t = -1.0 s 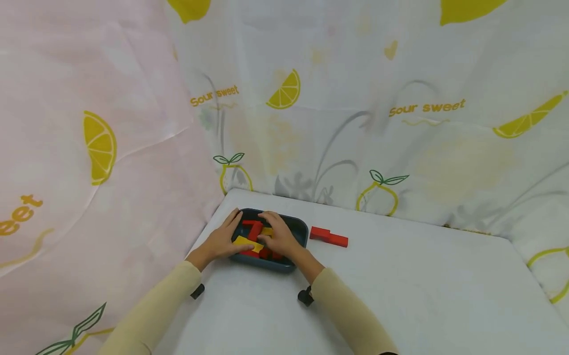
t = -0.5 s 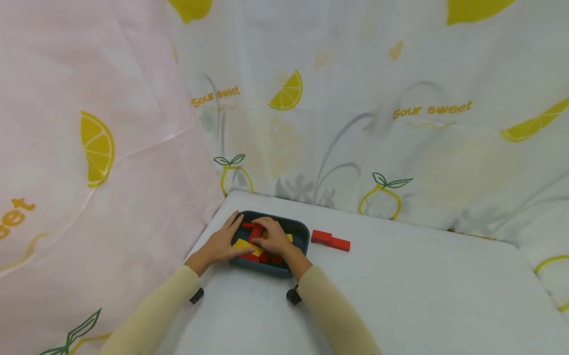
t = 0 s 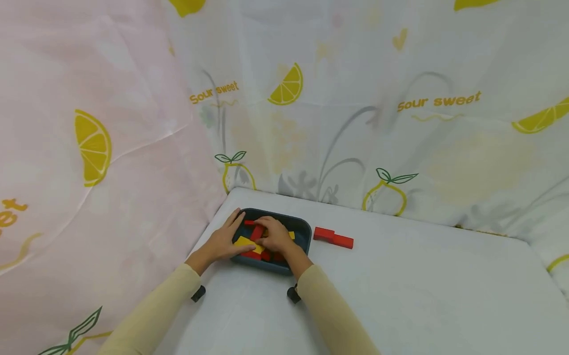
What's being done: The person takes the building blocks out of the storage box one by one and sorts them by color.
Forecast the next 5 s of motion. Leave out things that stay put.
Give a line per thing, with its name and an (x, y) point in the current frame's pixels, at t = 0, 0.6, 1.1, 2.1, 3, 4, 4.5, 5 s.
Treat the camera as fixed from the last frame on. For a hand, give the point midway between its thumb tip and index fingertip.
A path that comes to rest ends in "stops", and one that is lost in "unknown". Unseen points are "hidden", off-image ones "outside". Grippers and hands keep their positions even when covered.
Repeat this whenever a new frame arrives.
red rectangular block: (257, 233) (257, 234) (257, 231) (257, 230) (260, 221) (297, 227) (326, 233) (347, 240)
right hand: (249, 232) (251, 229) (252, 229) (253, 232) (255, 223) (292, 230) (323, 237) (342, 243)

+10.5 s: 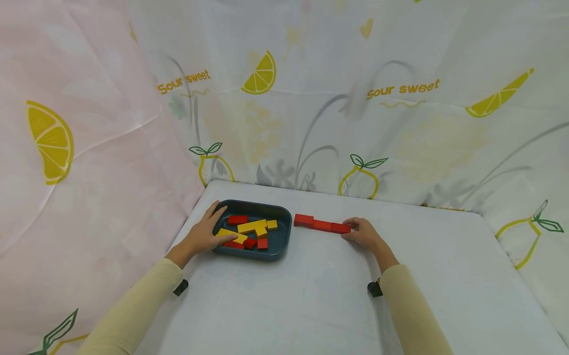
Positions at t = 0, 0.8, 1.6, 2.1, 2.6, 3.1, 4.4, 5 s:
right hand: (339, 230) (337, 229) (334, 220) (316, 219) (295, 222) (272, 221) (234, 218) (235, 220)

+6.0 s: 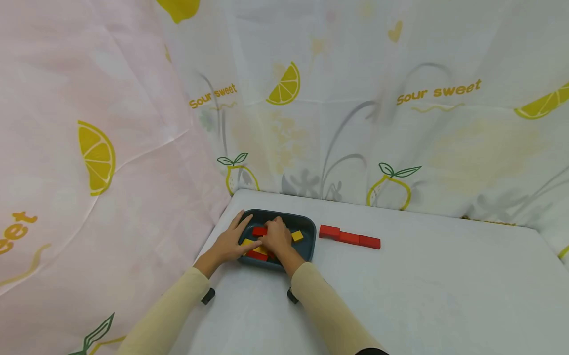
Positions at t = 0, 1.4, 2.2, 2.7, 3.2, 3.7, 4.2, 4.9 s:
red rectangular block: (260, 231) (260, 224) (259, 224) (262, 225) (269, 226) (275, 227) (280, 228) (310, 227)
right hand: (257, 234) (252, 225) (251, 225) (253, 227) (261, 229) (268, 229) (273, 232) (303, 230)

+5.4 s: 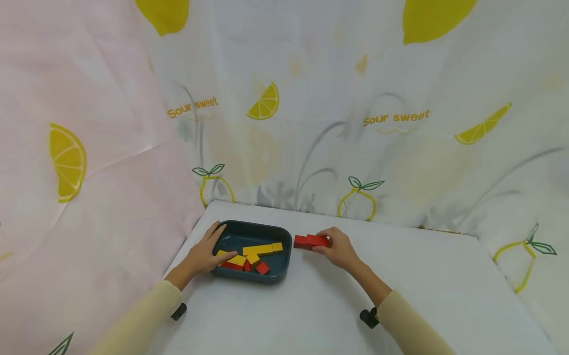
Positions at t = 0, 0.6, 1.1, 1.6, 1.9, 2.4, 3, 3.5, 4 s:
red rectangular block: (317, 241) (346, 244) (358, 250) (364, 249) (366, 251) (363, 251) stops
right hand: (310, 241) (340, 247) (352, 252) stops

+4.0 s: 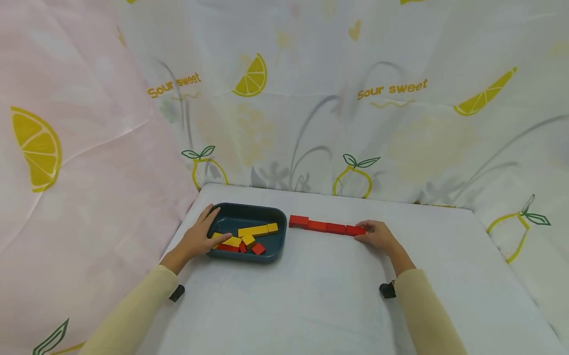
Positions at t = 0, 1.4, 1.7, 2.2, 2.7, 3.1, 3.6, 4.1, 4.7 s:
right hand: (351, 233) (351, 233) (349, 231) (350, 228) (353, 222) (348, 199) (315, 200) (291, 206) (260, 219)

